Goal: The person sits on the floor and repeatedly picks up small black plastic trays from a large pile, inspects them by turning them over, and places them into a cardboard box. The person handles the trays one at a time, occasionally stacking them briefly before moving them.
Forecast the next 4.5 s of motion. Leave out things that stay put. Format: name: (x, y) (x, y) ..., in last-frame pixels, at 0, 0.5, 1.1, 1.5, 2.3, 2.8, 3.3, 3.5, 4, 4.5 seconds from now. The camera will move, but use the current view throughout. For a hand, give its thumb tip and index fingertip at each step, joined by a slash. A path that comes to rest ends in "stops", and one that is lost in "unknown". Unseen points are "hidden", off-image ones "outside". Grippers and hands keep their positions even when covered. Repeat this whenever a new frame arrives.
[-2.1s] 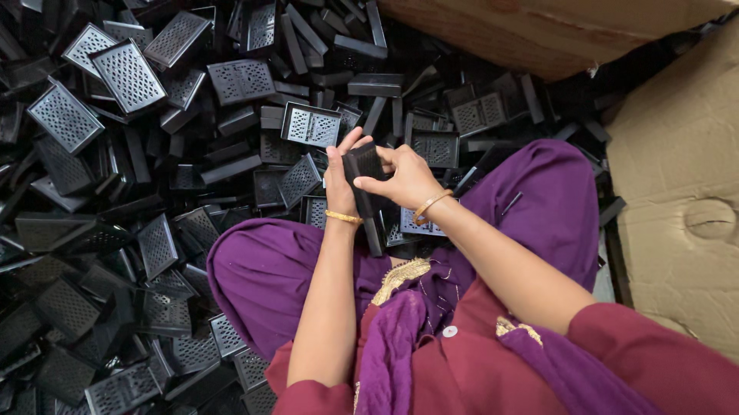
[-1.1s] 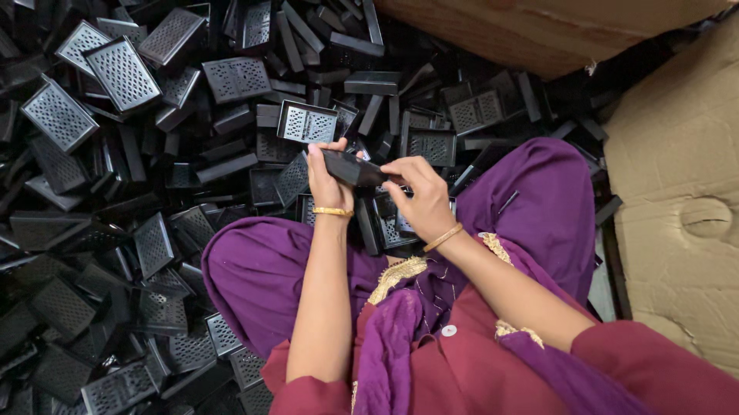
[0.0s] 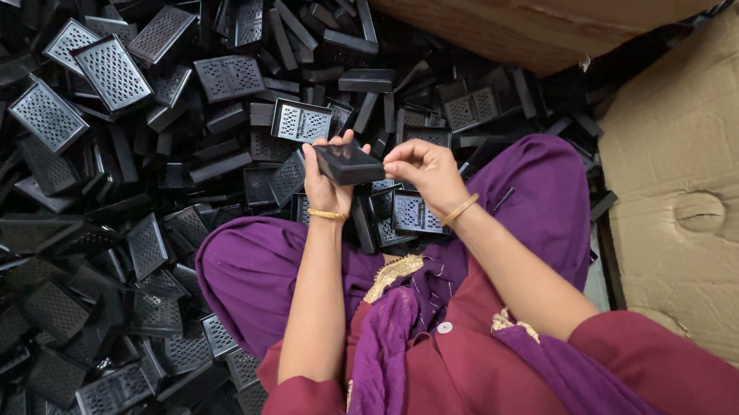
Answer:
black plastic tray case: (349, 164) (348, 160) (345, 162) (353, 93) hidden hidden hidden hidden hidden hidden
black perforated plastic tray: hidden hidden hidden hidden (307, 132) (305, 150) (334, 159) (338, 164) (340, 163) (349, 164)
black perforated plastic tray: (427, 138) (427, 138) (427, 138) (427, 138) (427, 138) (427, 138) (396, 111) (360, 148) (359, 150) (359, 155)
left hand: (303, 146)/(324, 144) (300, 148)/(320, 143) (297, 149)/(316, 139) (313, 130)/(321, 110) (300, 126)/(291, 112) (254, 132)/(286, 114) (293, 131)/(322, 113) (301, 136)/(334, 121) (307, 137)/(341, 120) (321, 137)/(351, 121)
right hand: (390, 168)/(390, 161) (391, 163)/(388, 157) (394, 171)/(399, 149) (368, 105)/(375, 81) (430, 133)/(424, 128) (423, 174)/(420, 161) (407, 108)/(405, 80) (364, 144)/(367, 114) (353, 166)/(374, 123) (353, 170)/(368, 137)

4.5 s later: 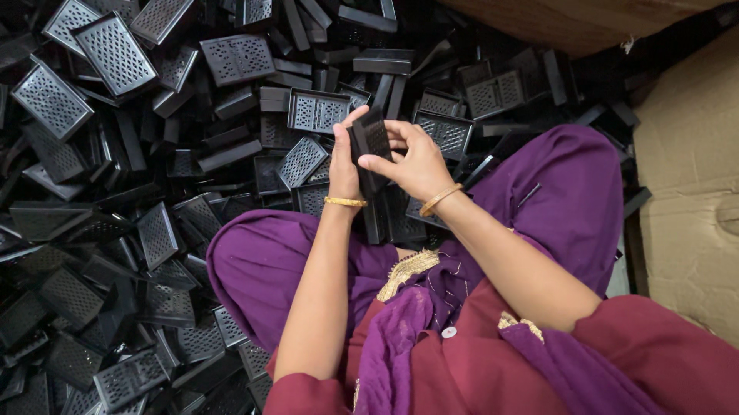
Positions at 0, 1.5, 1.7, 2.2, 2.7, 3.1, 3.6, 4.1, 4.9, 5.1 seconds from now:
black perforated plastic tray: (318, 112) (331, 123) (337, 123) (363, 152) (348, 146) (328, 142) (338, 145) (355, 143) (359, 149) (358, 148)
black perforated plastic tray: (443, 135) (443, 135) (443, 135) (423, 114) (391, 155) stops
black perforated plastic tray: hidden hidden hidden hidden hidden hidden hidden (384, 124) (376, 136) (375, 137)
left hand: (333, 127)/(365, 110) (331, 145)/(320, 137) (330, 133)/(321, 135) (348, 144)/(336, 137) (329, 141)/(335, 109) (276, 128)/(310, 98) (289, 127)/(325, 104) (311, 121)/(348, 101) (331, 121)/(360, 103) (331, 122)/(361, 103)

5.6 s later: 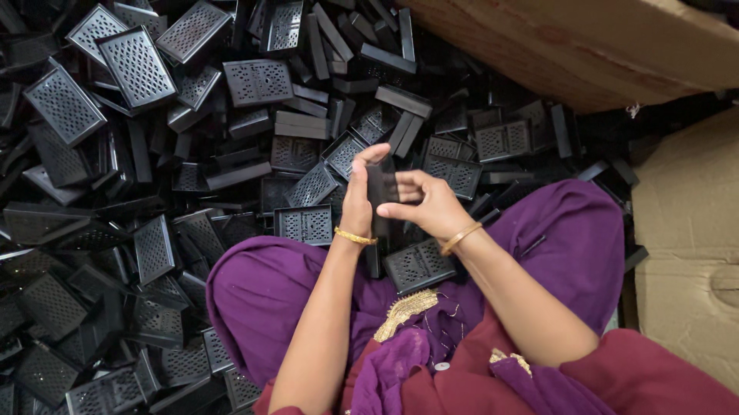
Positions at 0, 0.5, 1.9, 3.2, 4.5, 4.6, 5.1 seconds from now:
black perforated plastic tray: (387, 190) (370, 199) hidden hidden hidden hidden hidden
black perforated plastic tray: (344, 156) (344, 156) (364, 154) (352, 167) (364, 174) (375, 179) (367, 164)
black perforated plastic tray: hidden hidden hidden hidden (387, 199) (404, 223) (404, 223)
left hand: (353, 162)/(384, 155) (316, 154)/(350, 176) (376, 173)/(368, 158) (310, 149)/(343, 140) (346, 154)/(385, 139) (332, 155)/(371, 137) (322, 147)/(359, 128)
right hand: (384, 212)/(387, 182) (375, 234)/(385, 209) outside (446, 132)/(456, 108) (401, 176)/(400, 168) (408, 169)/(406, 164) (466, 118)/(463, 110)

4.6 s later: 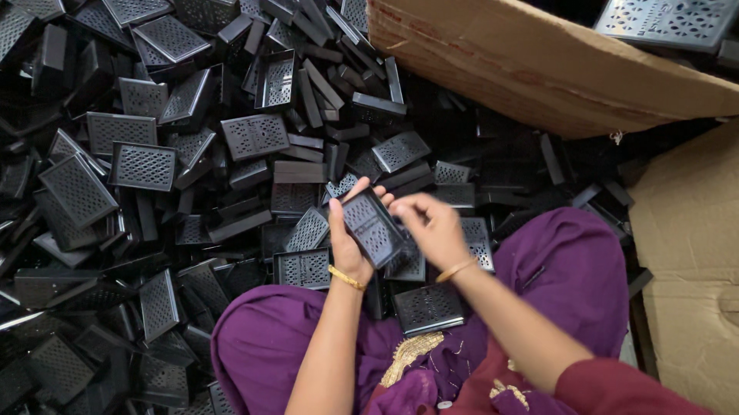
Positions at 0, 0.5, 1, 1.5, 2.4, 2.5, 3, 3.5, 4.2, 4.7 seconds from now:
black perforated plastic tray: (372, 228) (365, 218) (360, 215) (341, 219) (383, 224) (384, 223) (391, 226) (389, 231) hidden hidden
left hand: (330, 200)/(366, 179) (319, 193)/(354, 171) (318, 189)/(351, 168) (297, 200)/(328, 174) (355, 209)/(385, 184) (359, 210)/(388, 185) (363, 208)/(400, 188) (361, 201)/(374, 196) (400, 231)/(393, 203) (385, 213)/(384, 189)
right hand: (404, 207)/(402, 202) (458, 149)/(454, 142) (428, 140)/(434, 133) (407, 257)/(407, 210) (382, 242)/(401, 199) (381, 245)/(401, 200) (390, 253)/(406, 211) (387, 250)/(402, 209) (612, 31)/outside (461, 124)/(457, 119)

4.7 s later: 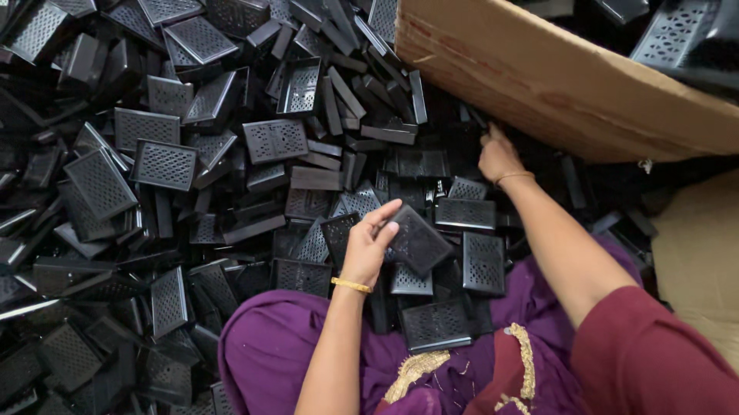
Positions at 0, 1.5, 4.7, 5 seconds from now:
black perforated plastic tray: (417, 240) (403, 266) hidden hidden
large cardboard box: (572, 83) (572, 83) hidden (590, 90)
left hand: (398, 226)/(398, 202) (385, 226)/(411, 212) (354, 211)/(351, 202) (350, 216)/(349, 200)
right hand: (481, 140)/(478, 134) (404, 281)/(411, 243) unknown

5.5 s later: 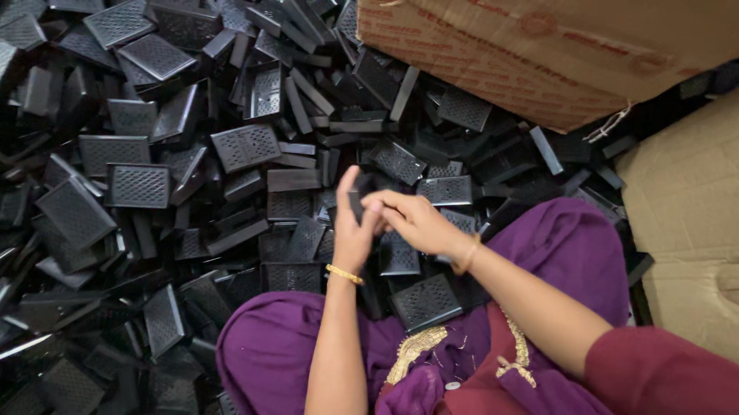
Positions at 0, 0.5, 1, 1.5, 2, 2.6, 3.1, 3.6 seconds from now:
black perforated plastic tray: (364, 198) (320, 211) (319, 221) (345, 218) (360, 217) (369, 224) (361, 239) hidden
black perforated plastic tray: hidden hidden (337, 191) (368, 208) (375, 213) (380, 222) (366, 237) hidden
left hand: (374, 205)/(352, 172) (272, 208)/(295, 182) (278, 211)/(295, 194) (309, 202)/(339, 185) (335, 202)/(359, 188) (340, 204)/(366, 197) (315, 212)/(336, 221) (333, 244)/(303, 212)
right hand: (384, 206)/(373, 199) (343, 202)/(351, 196) (340, 195)/(351, 189) (370, 227)/(378, 193) (362, 247)/(380, 197) (371, 251)/(384, 215) (380, 263)/(383, 235) unknown

